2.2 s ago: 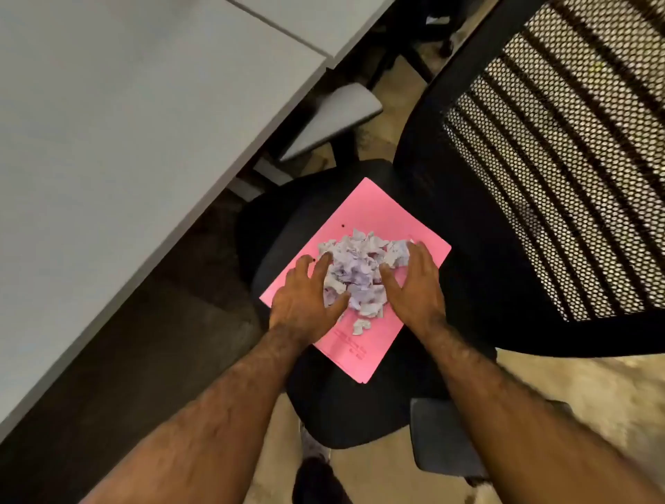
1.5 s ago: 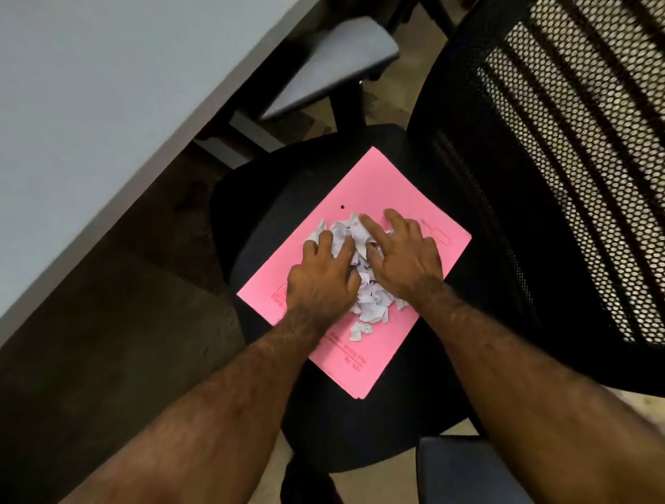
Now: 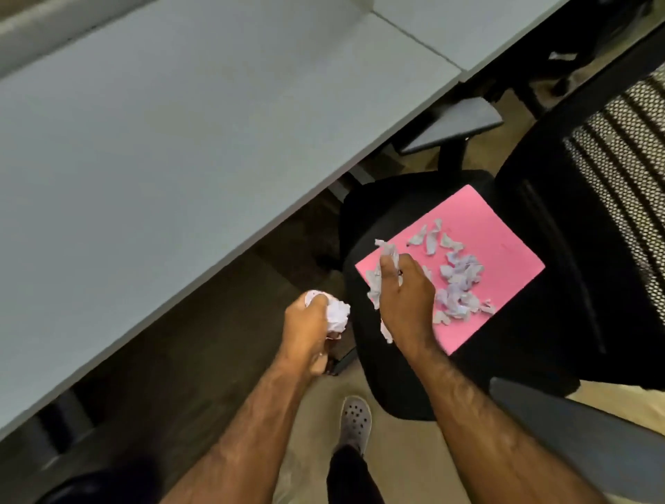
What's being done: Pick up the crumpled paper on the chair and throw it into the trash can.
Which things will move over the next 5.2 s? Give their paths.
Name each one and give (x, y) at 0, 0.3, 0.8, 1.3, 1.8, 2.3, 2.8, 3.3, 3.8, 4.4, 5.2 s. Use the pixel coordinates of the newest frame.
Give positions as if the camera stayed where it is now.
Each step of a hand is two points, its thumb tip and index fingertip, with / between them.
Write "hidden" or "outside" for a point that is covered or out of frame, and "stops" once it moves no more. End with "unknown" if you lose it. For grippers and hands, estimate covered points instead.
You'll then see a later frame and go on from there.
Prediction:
crumpled white paper wad: (330, 312) (162, 442) outside outside hidden hidden hidden hidden hidden hidden hidden
bunch of crumpled white paper scraps: (383, 279) (204, 394) outside outside hidden hidden hidden hidden hidden hidden hidden
small bunch of white paper scraps: (431, 275) (431, 275) (431, 275) (431, 275) (431, 275) (431, 275) (431, 275) (431, 275) (431, 275) (435, 275) (408, 267)
bunch of torn white paper scraps: (459, 272) (459, 272) (459, 272) (459, 272) (459, 272) (459, 272) (459, 272) (459, 272) (459, 272) (458, 260) (460, 255)
left hand: (325, 307)/(338, 306) (162, 438)/(168, 440) outside outside outside outside outside/(104, 492) (352, 354)/(344, 309) (430, 320)/(422, 254) (450, 276)/(439, 256) (409, 261)/(405, 268)
right hand: (386, 256)/(384, 274) (197, 371)/(204, 388) outside outside outside outside outside/(148, 471) (390, 316)/(426, 289) (438, 283)/(484, 252) (451, 267)/(459, 261) (465, 231)/(457, 243)

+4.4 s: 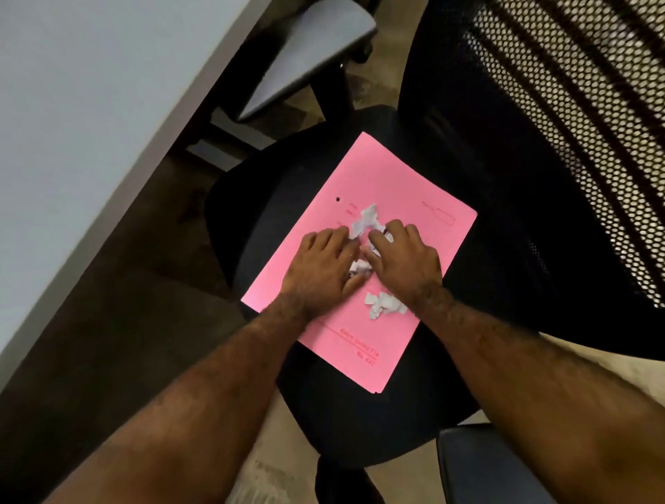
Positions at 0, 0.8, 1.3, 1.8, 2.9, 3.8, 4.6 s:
small bunch of white paper scraps: (353, 268) (305, 289) outside outside hidden hidden hidden
bunch of torn white paper scraps: (378, 237) (362, 257) outside outside hidden hidden hidden
left hand: (368, 271)/(351, 242) (296, 289)/(295, 298) outside outside outside outside (363, 311)/(381, 283)
right hand: (369, 253)/(378, 240) (358, 225)/(356, 239) outside outside outside outside (369, 311)/(394, 282)

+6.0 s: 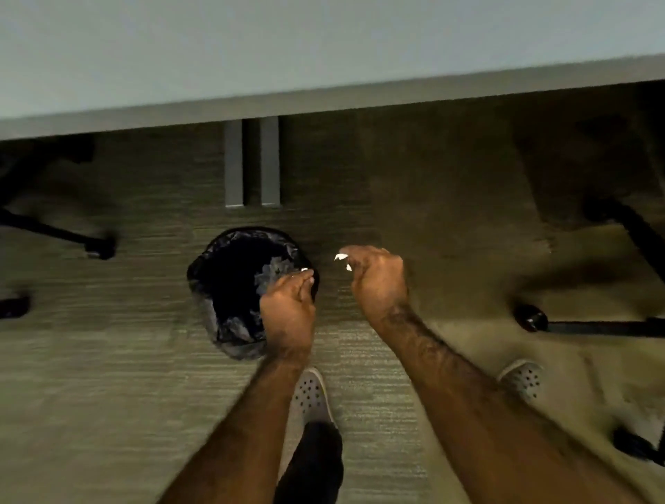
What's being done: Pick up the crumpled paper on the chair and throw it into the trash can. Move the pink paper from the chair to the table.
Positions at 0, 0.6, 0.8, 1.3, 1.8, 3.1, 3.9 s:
left hand: (306, 282)/(310, 275) (232, 302)/(223, 283) (229, 309)/(217, 289) (281, 307)/(270, 285) (577, 279)/(558, 238) outside unknown
right hand: (357, 263)/(337, 259) (240, 293)/(242, 270) (235, 296)/(244, 272) (290, 301)/(313, 274) (664, 271)/(648, 250) outside unknown

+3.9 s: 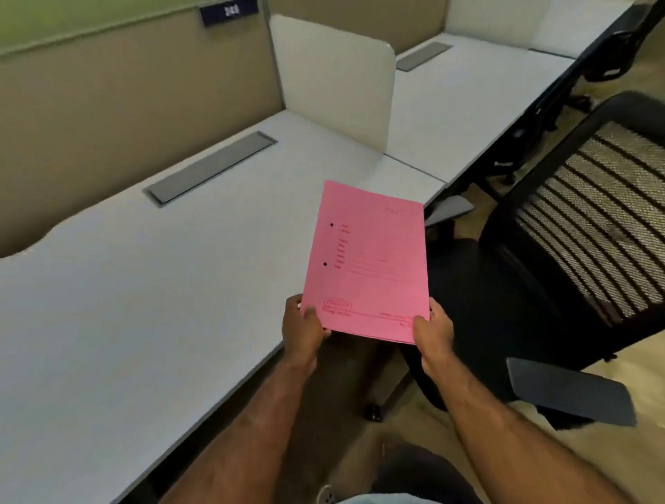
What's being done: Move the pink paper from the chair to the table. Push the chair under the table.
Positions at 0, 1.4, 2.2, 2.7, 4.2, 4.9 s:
pink paper folder: (369, 262) (114, 231) (115, 228) (120, 233) stops
left hand: (315, 302)/(313, 293) (92, 291)/(92, 287) (98, 278)/(89, 287) (91, 261)/(85, 271) (221, 417)/(167, 383) (384, 500)/(316, 481)
right hand: (416, 317)/(409, 303) (156, 236)/(167, 220) (145, 234)/(153, 219) (136, 242)/(147, 228) (272, 387)/(260, 317) (424, 462)/(398, 385)

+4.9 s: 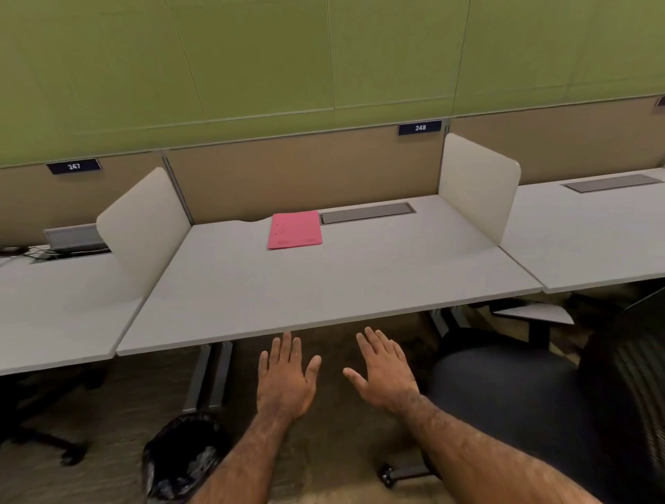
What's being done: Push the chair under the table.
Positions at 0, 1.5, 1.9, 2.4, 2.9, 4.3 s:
black mesh-back office chair: (556, 416) (556, 416) (540, 399) (547, 412) (526, 443) outside
left hand: (314, 357)/(295, 334) outside outside outside outside outside
right hand: (346, 366)/(361, 329) outside outside outside outside outside

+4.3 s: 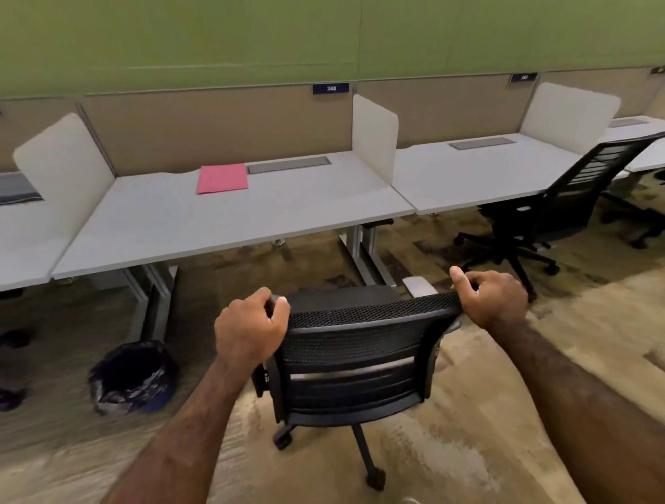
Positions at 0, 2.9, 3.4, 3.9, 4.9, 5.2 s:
black mesh-back office chair: (351, 364) (236, 317) (236, 314) (258, 315) (255, 275) (239, 253)
right hand: (456, 267)/(460, 284) (351, 237)/(356, 246) (349, 240)/(357, 251) (330, 242)/(347, 260) (303, 208)/(307, 206) (286, 193)/(297, 204)

